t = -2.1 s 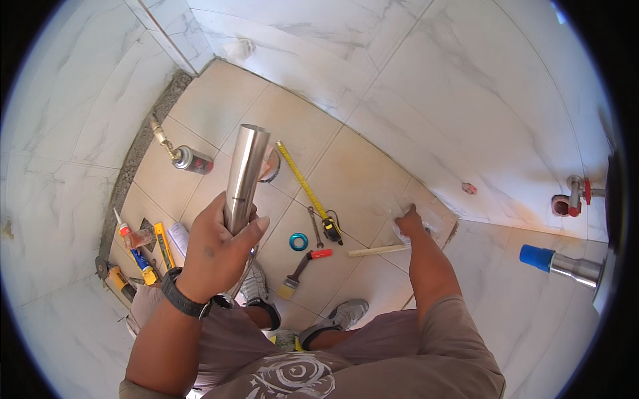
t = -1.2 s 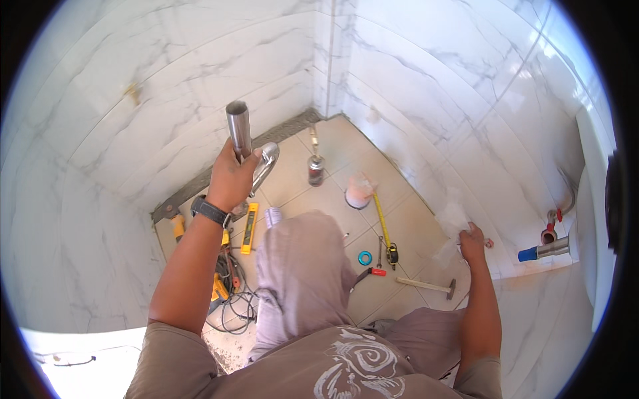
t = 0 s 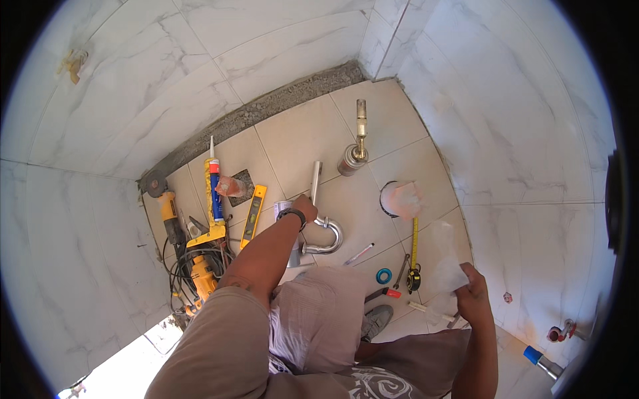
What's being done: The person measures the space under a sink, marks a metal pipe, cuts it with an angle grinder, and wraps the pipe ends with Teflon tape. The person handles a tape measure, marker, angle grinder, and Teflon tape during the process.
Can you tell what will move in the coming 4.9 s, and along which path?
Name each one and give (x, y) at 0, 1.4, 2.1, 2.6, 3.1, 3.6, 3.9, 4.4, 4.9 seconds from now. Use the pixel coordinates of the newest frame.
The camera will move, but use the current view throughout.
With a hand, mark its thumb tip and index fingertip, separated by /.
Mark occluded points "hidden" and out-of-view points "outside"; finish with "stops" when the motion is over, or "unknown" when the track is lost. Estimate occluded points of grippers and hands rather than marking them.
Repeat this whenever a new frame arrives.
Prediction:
chrome P-trap pipe: (318, 214) hidden hidden hidden hidden (319, 216) (319, 216) (322, 229) (292, 287)
clear plastic bag: (443, 267) (128, 356) (127, 349) (127, 349) (127, 349) hidden hidden hidden hidden
long blue PVC pipe: hidden outside outside outside (167, 387) stops
left hand: (315, 211)/(308, 205) (134, 371)/(140, 375) (258, 358)/(250, 348) (205, 349)/(204, 343) (211, 355)/(198, 352) (163, 298)/(162, 279) (198, 228)/(196, 222) (182, 266)/(181, 261) (290, 308)/(263, 276)
right hand: (457, 284)/(452, 273) (405, 329)/(406, 306) (429, 318)/(432, 298) (397, 319)/(400, 296) (398, 323)/(405, 304) (372, 282)/(378, 261) (338, 255)/(347, 239) (335, 249)/(345, 237) (331, 320)/(347, 302)

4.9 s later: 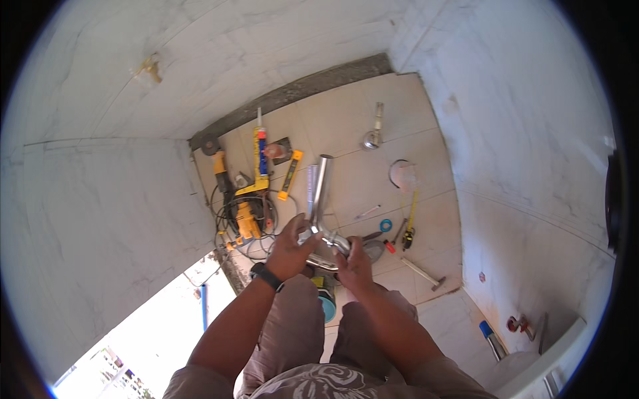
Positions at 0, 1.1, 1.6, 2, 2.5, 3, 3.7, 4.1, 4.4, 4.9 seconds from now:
chrome P-trap pipe: (318, 224) (340, 186) stops
yellow angle grinder: (219, 164) (215, 161) (210, 170) (408, 223) (472, 247) (450, 237) (465, 247) (448, 240) (427, 232) (423, 243)
left hand: (317, 236)/(301, 217) (225, 182)/(214, 184) (219, 197)/(214, 188) (350, 263)/(355, 242) (376, 260)/(388, 226) (373, 284)/(364, 277) (343, 256)/(346, 250) (391, 245)/(388, 231) (429, 241)/(430, 238) (422, 250)/(421, 248)
right hand: (339, 251)/(350, 240) (352, 206)/(360, 194) (333, 233)/(344, 216) (359, 268)/(384, 229) (446, 254)/(461, 252) (437, 239)/(442, 235) (450, 257)/(458, 247) (434, 248)/(437, 239) (414, 244)/(430, 225) (396, 280)/(418, 251)

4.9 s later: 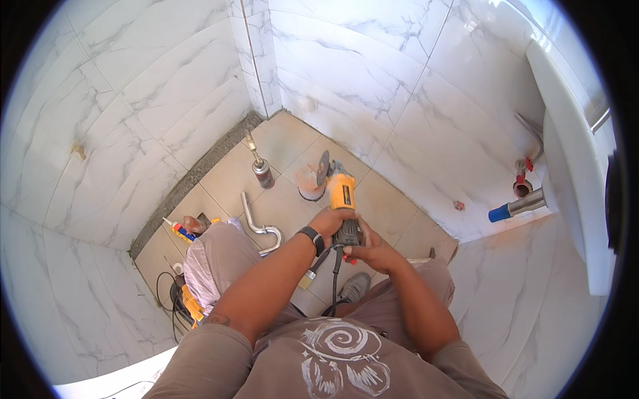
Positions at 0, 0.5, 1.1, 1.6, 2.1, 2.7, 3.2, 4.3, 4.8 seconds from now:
chrome P-trap pipe: (258, 228) (258, 228) (258, 228) (258, 228) (261, 240) (304, 186) (319, 171) stops
yellow angle grinder: (340, 196) (349, 205) (365, 204) (357, 195) (355, 205) (367, 200) (368, 186) (357, 180) (357, 178)
left hand: (355, 211)/(355, 214) (363, 224)/(361, 222) (368, 238)/(355, 222) (342, 238)/(338, 228) (258, 240)/(254, 241) (307, 196)/(299, 190) (317, 184)/(313, 176) stops
right hand: (345, 251)/(351, 215) (350, 259)/(362, 236) (354, 212)/(354, 215) (346, 214)/(351, 209) (346, 224)/(354, 218) (355, 218)/(364, 213) (361, 204)/(373, 201) (352, 197)/(366, 193) (352, 195)/(367, 191)

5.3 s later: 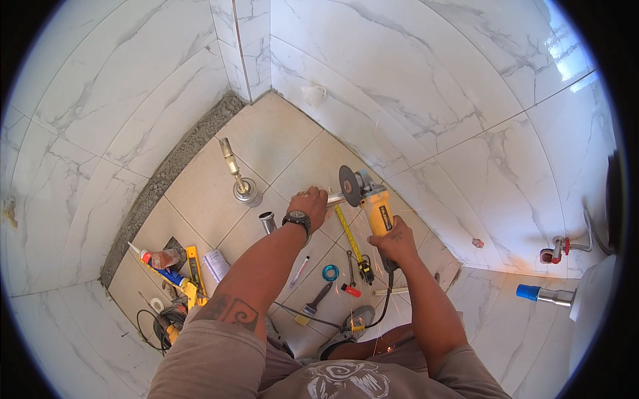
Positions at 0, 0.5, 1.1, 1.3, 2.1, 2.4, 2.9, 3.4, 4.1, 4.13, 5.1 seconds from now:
yellow angle grinder: (377, 213) (378, 216) (380, 227) (380, 230) (380, 235) (378, 233) (378, 233) (379, 233) (379, 228) (379, 228) (379, 236)
right hand: (372, 239)/(388, 229) (370, 242)/(388, 229) (372, 253)/(389, 243) (372, 256)/(389, 245) (371, 260)/(387, 249) (369, 257)/(385, 247) (370, 257)/(385, 247) (370, 257)/(385, 246) (370, 252)/(386, 242) (370, 252)/(386, 242) (369, 258)/(385, 248)

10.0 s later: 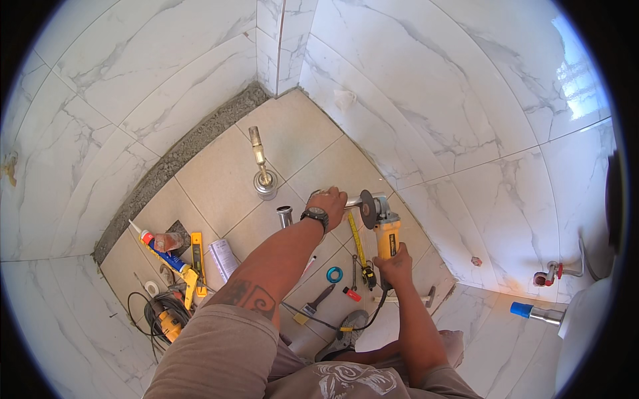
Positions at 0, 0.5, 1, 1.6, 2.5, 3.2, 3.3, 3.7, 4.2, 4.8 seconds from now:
chrome P-trap pipe: (345, 202) (344, 202) (338, 201) (335, 240) (327, 199) (325, 203) (326, 200) (336, 203) (337, 201) (334, 208)
yellow angle grinder: (386, 236) (383, 245) (389, 258) (409, 254) (402, 241) (399, 235) (403, 239) (417, 243) (429, 250) (403, 233)
left hand: (340, 208)/(337, 201) (339, 207)/(337, 200) (339, 211)/(333, 200) (338, 261)/(336, 262) (324, 205)/(310, 182) (317, 209)/(312, 187) (315, 210)/(317, 188) (324, 208)/(340, 184) (338, 212)/(338, 199) (341, 219)/(335, 204)
right hand: (376, 259)/(392, 252) (372, 267)/(389, 260) (379, 280)/(394, 274) (393, 273)/(404, 270) (392, 264)/(405, 257) (389, 259)/(402, 251) (391, 261)/(403, 254) (401, 262)/(411, 257) (411, 268)/(421, 262) (394, 257)/(407, 249)

